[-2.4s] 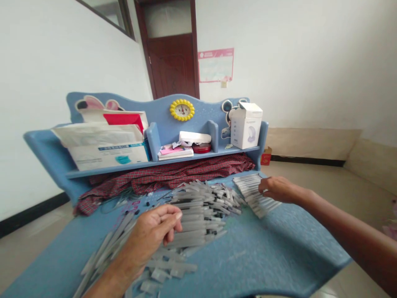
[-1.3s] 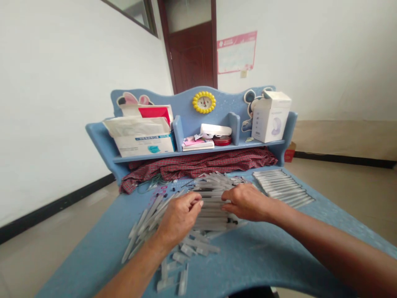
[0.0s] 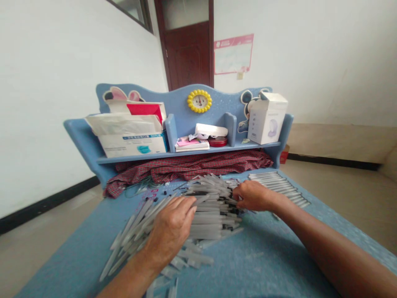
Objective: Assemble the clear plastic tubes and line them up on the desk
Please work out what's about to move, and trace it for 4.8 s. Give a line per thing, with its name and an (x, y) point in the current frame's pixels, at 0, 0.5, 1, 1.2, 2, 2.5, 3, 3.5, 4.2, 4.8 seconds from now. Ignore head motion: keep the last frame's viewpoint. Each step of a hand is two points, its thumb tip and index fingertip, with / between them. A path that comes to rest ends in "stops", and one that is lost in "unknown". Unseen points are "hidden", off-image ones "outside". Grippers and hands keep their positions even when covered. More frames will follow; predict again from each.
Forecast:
clear plastic pen barrel: (197, 201) (197, 202) (198, 204) (197, 204) (202, 205) (203, 199) (203, 196) (203, 207) (215, 215) (215, 218)
thin black ink refill: hidden (238, 188) (224, 189) (229, 183) (222, 192) hidden hidden hidden hidden hidden
left hand: (195, 207)/(200, 202) (195, 207)/(199, 203) (196, 208)/(201, 204) (196, 208)/(200, 204) (202, 211)/(206, 208) (204, 208)/(207, 206) (205, 208)/(207, 206) (208, 213)/(211, 210) (213, 224)/(217, 225) (214, 228)/(217, 227)
right hand: (242, 203)/(239, 204) (242, 186)/(242, 194) (246, 171)/(250, 181) (248, 168)/(252, 177) (230, 187)/(235, 196) (244, 198)/(244, 203) (247, 205)/(243, 211) (243, 209)/(241, 215) (230, 213)/(233, 207) (226, 216)/(232, 215)

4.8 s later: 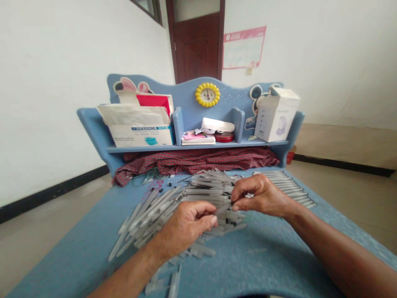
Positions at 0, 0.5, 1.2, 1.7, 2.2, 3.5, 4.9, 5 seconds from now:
clear plastic pen barrel: (218, 211) (220, 214) (219, 210) (219, 211) (219, 211) (218, 213) (202, 192) (201, 199)
small black pen plug: (231, 204) (231, 208) (230, 203) (231, 205) (230, 206) hidden (205, 177) (200, 176)
left hand: (217, 220)/(220, 220) (215, 223)/(219, 228) (213, 220)/(217, 228) (213, 221)/(216, 228) (213, 221)/(217, 227) (213, 220)/(217, 223) (207, 200)/(203, 204) (206, 198)/(203, 202)
right hand: (231, 209)/(236, 208) (229, 215)/(235, 214) (230, 209)/(231, 210) (230, 210)/(233, 207) (230, 210)/(237, 213) (228, 213)/(235, 215) (262, 200)/(259, 199) (262, 202)/(260, 203)

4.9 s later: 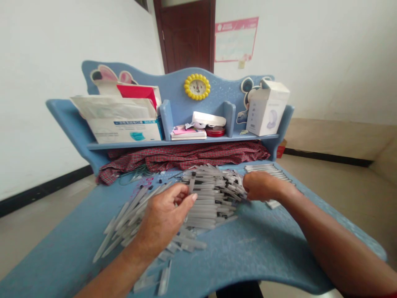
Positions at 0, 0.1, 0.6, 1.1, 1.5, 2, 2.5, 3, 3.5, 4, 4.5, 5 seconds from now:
clear plastic pen barrel: (191, 189) (189, 195) (182, 191) (188, 196) (182, 194) (180, 194) (180, 195) (189, 191) (213, 194) (280, 204) stops
small black pen plug: (194, 173) (189, 172) (165, 168) (167, 173) (157, 178) (152, 181) (153, 186) (160, 175) hidden hidden hidden hidden
clear plastic pen cap: hidden hidden (222, 215) (212, 216) (210, 207) (208, 203) (207, 201) (210, 207) (216, 203) hidden hidden hidden
left hand: (196, 196)/(192, 201) (195, 194)/(193, 198) (189, 186)/(190, 188) (194, 190)/(193, 191) (194, 195)/(191, 194) (191, 194)/(192, 196) (194, 195)/(192, 194) (190, 185)/(189, 189) (199, 191)/(201, 213) (208, 207)/(203, 225) (212, 214)/(205, 230) (210, 212)/(203, 229)
right hand: (252, 193)/(249, 193) (252, 195)/(250, 196) (230, 218)/(234, 216) (214, 224)/(220, 219) (208, 217)/(214, 213) (208, 208)/(215, 210) (210, 206)/(216, 210) (206, 228)/(200, 200) (218, 194)/(211, 195) (274, 185)/(269, 188) (279, 189)/(275, 191) (280, 189)/(273, 192)

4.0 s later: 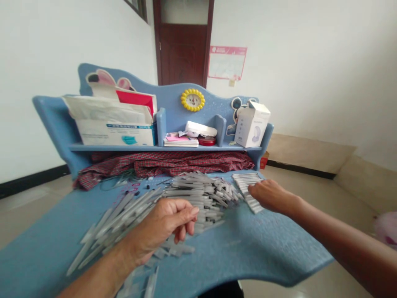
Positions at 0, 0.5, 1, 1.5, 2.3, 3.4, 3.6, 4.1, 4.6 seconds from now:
clear plastic pen barrel: hidden hidden hidden hidden (198, 202) (190, 199) (192, 201) stops
thin black ink refill: hidden hidden hidden hidden hidden hidden hidden (221, 196) (231, 200)
left hand: (201, 210)/(194, 227) (204, 216)/(196, 232) (202, 215)/(194, 232) (198, 210)/(191, 226) (188, 202)/(184, 216) (184, 205)/(192, 205) (185, 208)/(191, 209) (185, 210)/(190, 211) (187, 209)/(194, 208)
right hand: (258, 192)/(254, 195) (262, 196)/(259, 198) (263, 196)/(257, 199) (246, 207)/(244, 207) (207, 200)/(211, 199) (221, 195)/(222, 198) (226, 199)/(226, 202) (233, 198)/(233, 204) (255, 203)/(265, 210)

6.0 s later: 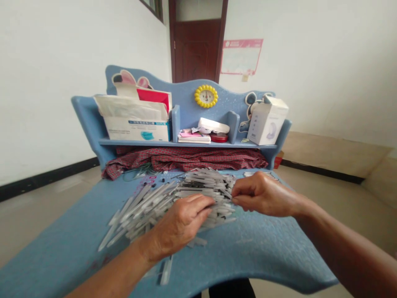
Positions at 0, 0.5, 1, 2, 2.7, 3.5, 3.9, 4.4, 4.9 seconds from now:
clear plastic pen barrel: (217, 202) (205, 192) (208, 196) (203, 194) (205, 199) stops
small black pen plug: hidden hidden (227, 188) (210, 186) (210, 194) (211, 194) (211, 194) hidden hidden
left hand: (210, 209)/(217, 206) (205, 198)/(211, 194) (209, 202)/(212, 198) (202, 201)/(207, 201) (203, 207)/(208, 210) stops
right hand: (236, 201)/(239, 208) (234, 190)/(231, 195) (238, 193)/(232, 196) (211, 190)/(212, 185) (210, 199)/(212, 195) (208, 200)/(217, 208) (210, 197)/(214, 200) (209, 194)/(218, 206) (209, 200)/(216, 205)

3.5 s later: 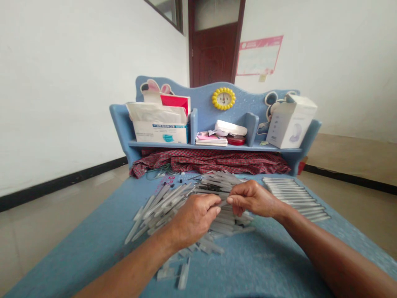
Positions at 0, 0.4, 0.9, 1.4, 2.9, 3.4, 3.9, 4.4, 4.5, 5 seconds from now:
clear plastic pen barrel: (223, 203) (223, 202) (223, 204) (223, 204) (222, 201) (224, 201) (223, 201) (221, 202) (222, 201) (213, 187)
left hand: (219, 210)/(223, 215) (219, 209)/(223, 214) (219, 211)/(225, 213) (219, 211)/(224, 213) (221, 207)/(222, 204) (218, 206)/(220, 208) (217, 206)/(219, 207) (214, 207)/(213, 210) (213, 207)/(212, 210) (215, 196)/(210, 202)
right hand: (226, 203)/(236, 212) (228, 200)/(232, 203) (227, 197)/(236, 211) (227, 203)/(234, 209) (229, 199)/(238, 207) (229, 199)/(240, 206) (229, 199)/(239, 208) (229, 196)/(239, 209) (230, 197)/(239, 208) (240, 228)/(241, 226)

